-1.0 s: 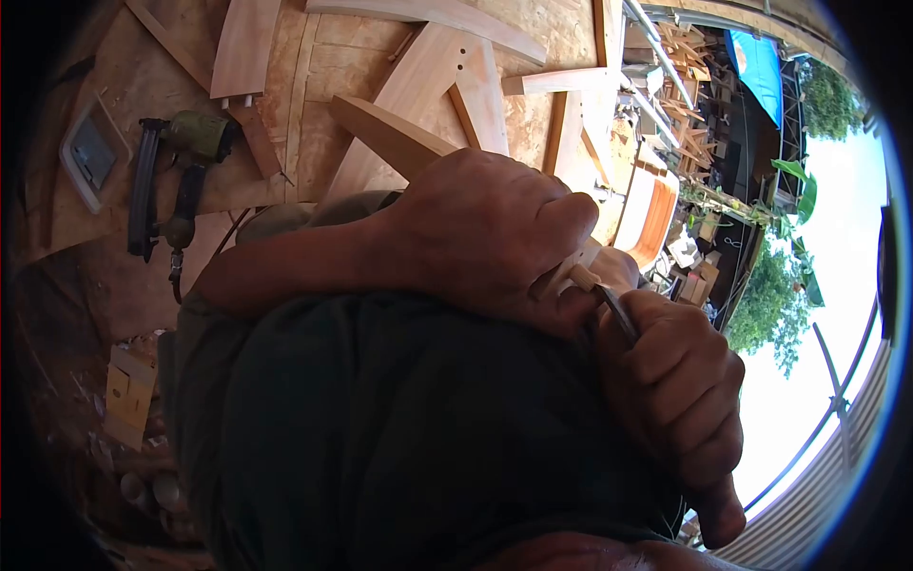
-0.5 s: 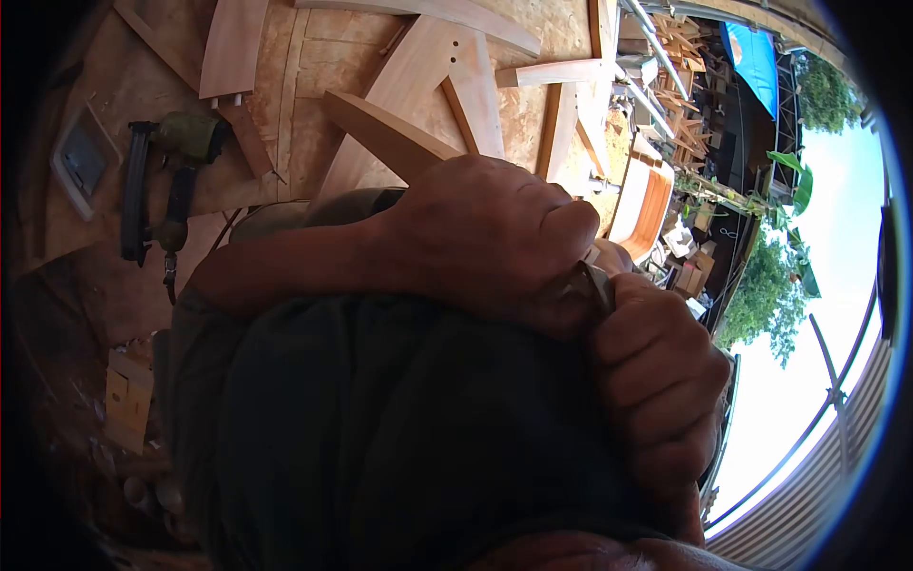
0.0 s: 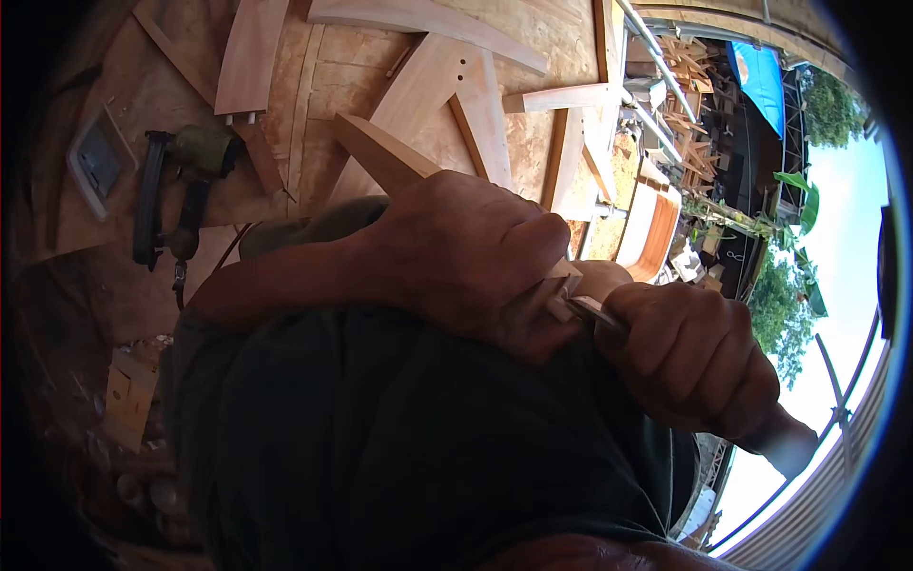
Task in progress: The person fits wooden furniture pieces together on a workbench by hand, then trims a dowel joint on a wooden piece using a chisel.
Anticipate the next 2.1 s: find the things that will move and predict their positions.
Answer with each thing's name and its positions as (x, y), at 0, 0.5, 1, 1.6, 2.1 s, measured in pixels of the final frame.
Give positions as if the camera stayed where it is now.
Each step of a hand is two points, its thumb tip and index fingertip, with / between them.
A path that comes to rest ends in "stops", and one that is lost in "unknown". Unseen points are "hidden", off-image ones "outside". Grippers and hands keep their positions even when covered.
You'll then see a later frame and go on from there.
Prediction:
chisel: (611, 321) (614, 324) (606, 338) (604, 344) (590, 343)
left hand: (562, 323)/(520, 262) (563, 326)/(524, 253) (554, 337)/(521, 259) stops
right hand: (778, 421)/(707, 418) (769, 432)/(710, 428) (762, 456)/(694, 449) (757, 469)/(683, 461) (739, 478)/(659, 456)

